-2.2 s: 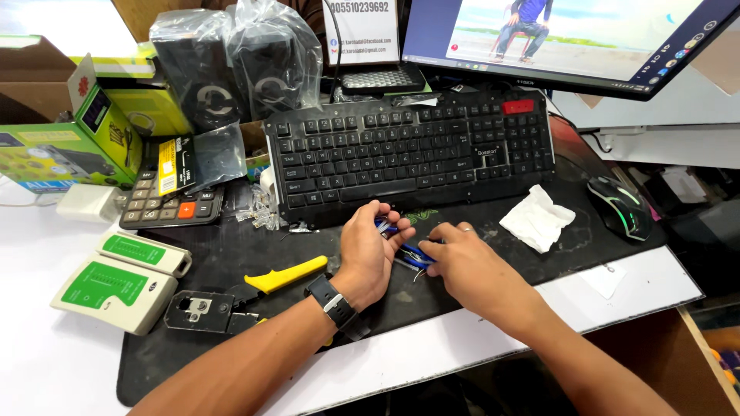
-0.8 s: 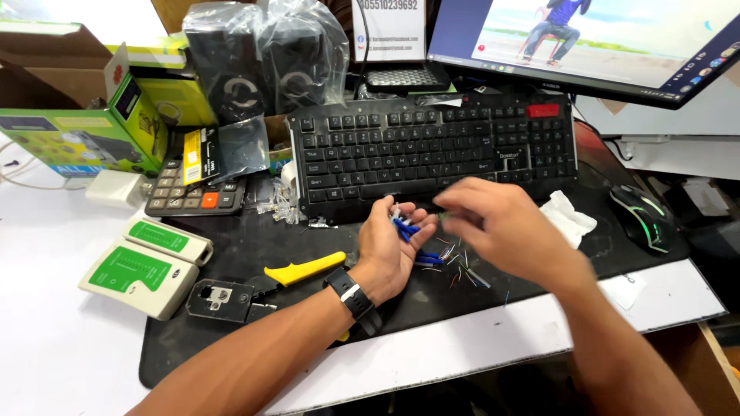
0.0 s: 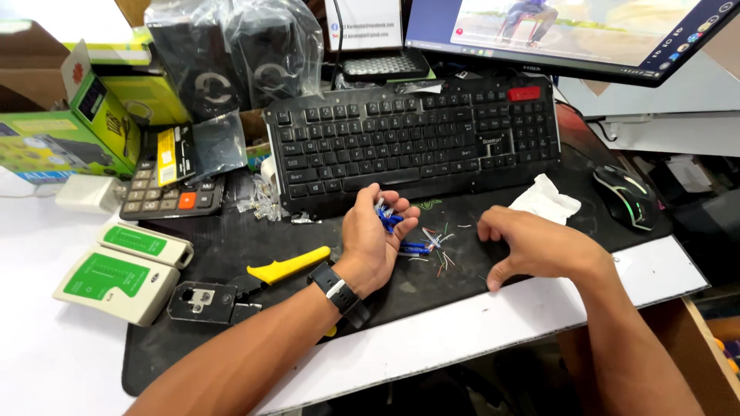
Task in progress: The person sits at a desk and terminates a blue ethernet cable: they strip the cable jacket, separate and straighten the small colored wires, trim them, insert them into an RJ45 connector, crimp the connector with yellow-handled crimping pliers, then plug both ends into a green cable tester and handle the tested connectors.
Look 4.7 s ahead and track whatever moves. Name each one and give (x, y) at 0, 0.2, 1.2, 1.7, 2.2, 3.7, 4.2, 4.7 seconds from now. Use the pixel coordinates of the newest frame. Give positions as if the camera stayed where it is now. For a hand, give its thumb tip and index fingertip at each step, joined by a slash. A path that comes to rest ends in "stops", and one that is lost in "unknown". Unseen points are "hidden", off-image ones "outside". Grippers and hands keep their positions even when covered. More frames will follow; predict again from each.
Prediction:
bunch of blue cable offcuts: (387, 217) (383, 215) (377, 215) (387, 220) (391, 220) (303, 206) (287, 198) (268, 189)
left hand: (371, 185)/(391, 198) (368, 184)/(388, 197) (360, 186)/(379, 195) (371, 189)/(389, 197) (369, 191)/(390, 199) (290, 162)/(296, 181) (271, 157)/(276, 166) (248, 149)/(254, 160)
right hand: (486, 286)/(484, 239) (448, 257)/(458, 237) (428, 264)/(411, 258) (436, 220)/(429, 214) (408, 194)/(397, 183) (359, 272)/(345, 250) (381, 251)/(342, 229) (404, 248)/(372, 236)

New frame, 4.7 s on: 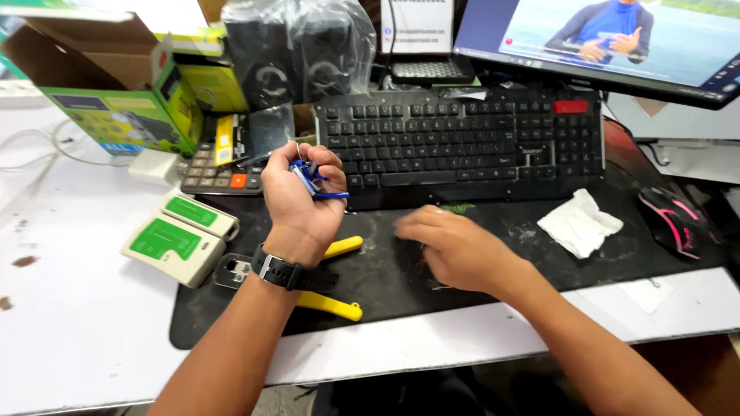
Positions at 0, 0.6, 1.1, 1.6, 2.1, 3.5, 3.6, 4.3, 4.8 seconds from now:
bunch of blue cable offcuts: (309, 179) (307, 178) (332, 193) (367, 220) (374, 234) (378, 242) (378, 241) (361, 226) (387, 246)
thin colored wire trimmings: (460, 257) (460, 257) (460, 257) (460, 257) (443, 254) (427, 261) (425, 262) hidden hidden
left hand: (295, 140)/(299, 151) (290, 141)/(295, 150) (318, 154)/(325, 165) (356, 182)/(365, 195) (367, 195)/(375, 208) (367, 203)/(379, 216) (364, 203)/(379, 215) (357, 200)/(376, 210) (374, 209)/(390, 215)
right hand: (432, 250)/(401, 234) (430, 248)/(400, 247) (430, 247)/(393, 227) (477, 261)/(467, 220) (443, 282)/(442, 232) (433, 280)/(430, 278) (437, 274)/(432, 272) (374, 226)/(372, 224) (395, 223)/(384, 206)

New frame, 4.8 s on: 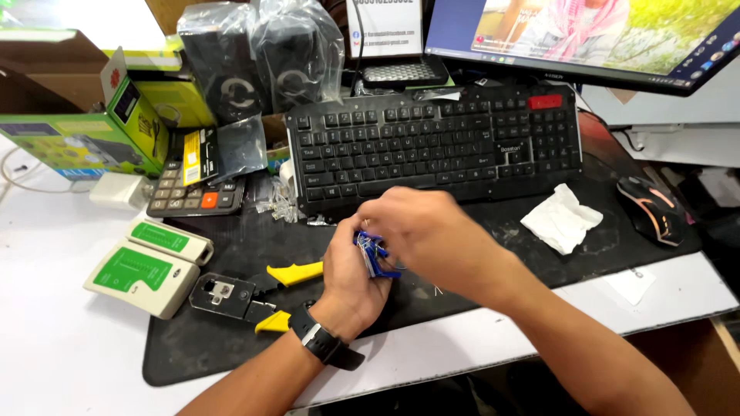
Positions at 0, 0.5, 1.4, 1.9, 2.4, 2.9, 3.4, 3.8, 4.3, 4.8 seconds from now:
bunch of blue cable offcuts: (372, 253) (381, 251) (366, 250) (368, 249) (369, 256) (349, 234) (343, 229) (348, 233) (352, 247) (355, 244)
thin colored wire trimmings: hidden (373, 246) (364, 243) (366, 243) (357, 236) (349, 228) (344, 224) (349, 228) (353, 241) (354, 238)
left hand: (357, 216)/(373, 221) (363, 211)/(379, 223) (350, 210)/(368, 221) (353, 210)/(369, 220) (356, 211)/(371, 217) (332, 196)/(347, 205) (325, 190)/(340, 198) (331, 195)/(346, 204) (337, 208)/(352, 217) (336, 210)/(350, 219)
right hand: (377, 232)/(364, 216) (438, 289)/(430, 256) (441, 305)/(415, 292) (431, 278)/(422, 271) (368, 247)/(361, 238) (406, 230)/(401, 221) (385, 234)/(384, 229) (434, 257)/(437, 253) (438, 299)/(436, 285) (446, 293)/(442, 288)

